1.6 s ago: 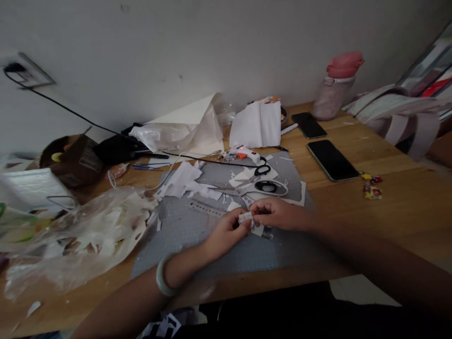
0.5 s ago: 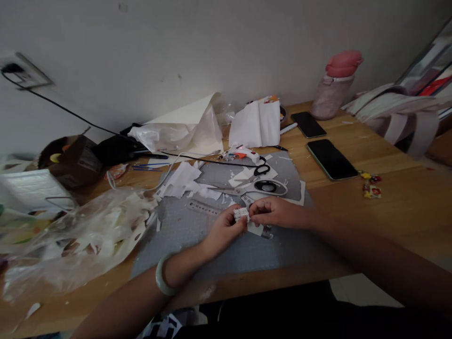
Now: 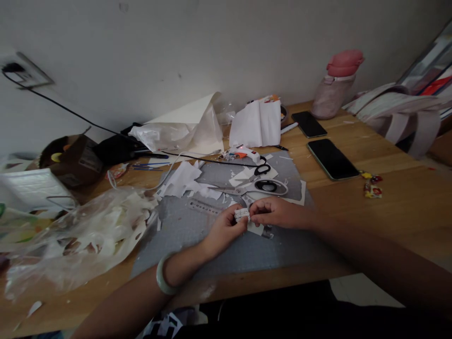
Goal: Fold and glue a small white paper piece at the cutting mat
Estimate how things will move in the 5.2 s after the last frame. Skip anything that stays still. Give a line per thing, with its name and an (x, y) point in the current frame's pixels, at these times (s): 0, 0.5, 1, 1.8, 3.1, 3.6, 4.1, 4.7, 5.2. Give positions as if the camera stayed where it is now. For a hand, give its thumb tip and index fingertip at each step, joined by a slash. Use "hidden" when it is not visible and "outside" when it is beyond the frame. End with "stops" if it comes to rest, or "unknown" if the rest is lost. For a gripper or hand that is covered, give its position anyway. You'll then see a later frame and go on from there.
right hand: (251, 221)/(252, 222) (252, 223)/(255, 225) (251, 221)/(253, 224) (251, 220)/(253, 225) (249, 214)/(249, 218) (249, 215)/(251, 220) (253, 216)/(255, 219) (249, 204)/(247, 207) (251, 216)/(251, 217)

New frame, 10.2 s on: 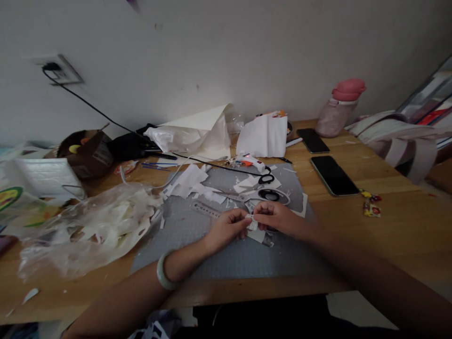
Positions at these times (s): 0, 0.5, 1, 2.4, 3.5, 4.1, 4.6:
small white folded paper piece: (251, 222) (251, 221) (252, 224) (250, 214) (250, 211) (249, 212) (247, 215)
left hand: (254, 219)/(250, 225) (251, 213)/(248, 224) (254, 217)/(249, 225) (249, 213)/(247, 224) (248, 212)/(244, 220) (247, 209)/(246, 222) (252, 214)/(247, 222)

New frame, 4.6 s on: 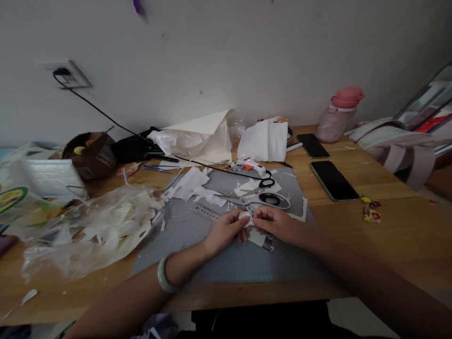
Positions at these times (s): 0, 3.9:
small white folded paper piece: (247, 218) (228, 197)
left hand: (253, 217)/(248, 225) (231, 197)/(232, 204)
right hand: (252, 221)/(255, 225) (242, 228)/(232, 209)

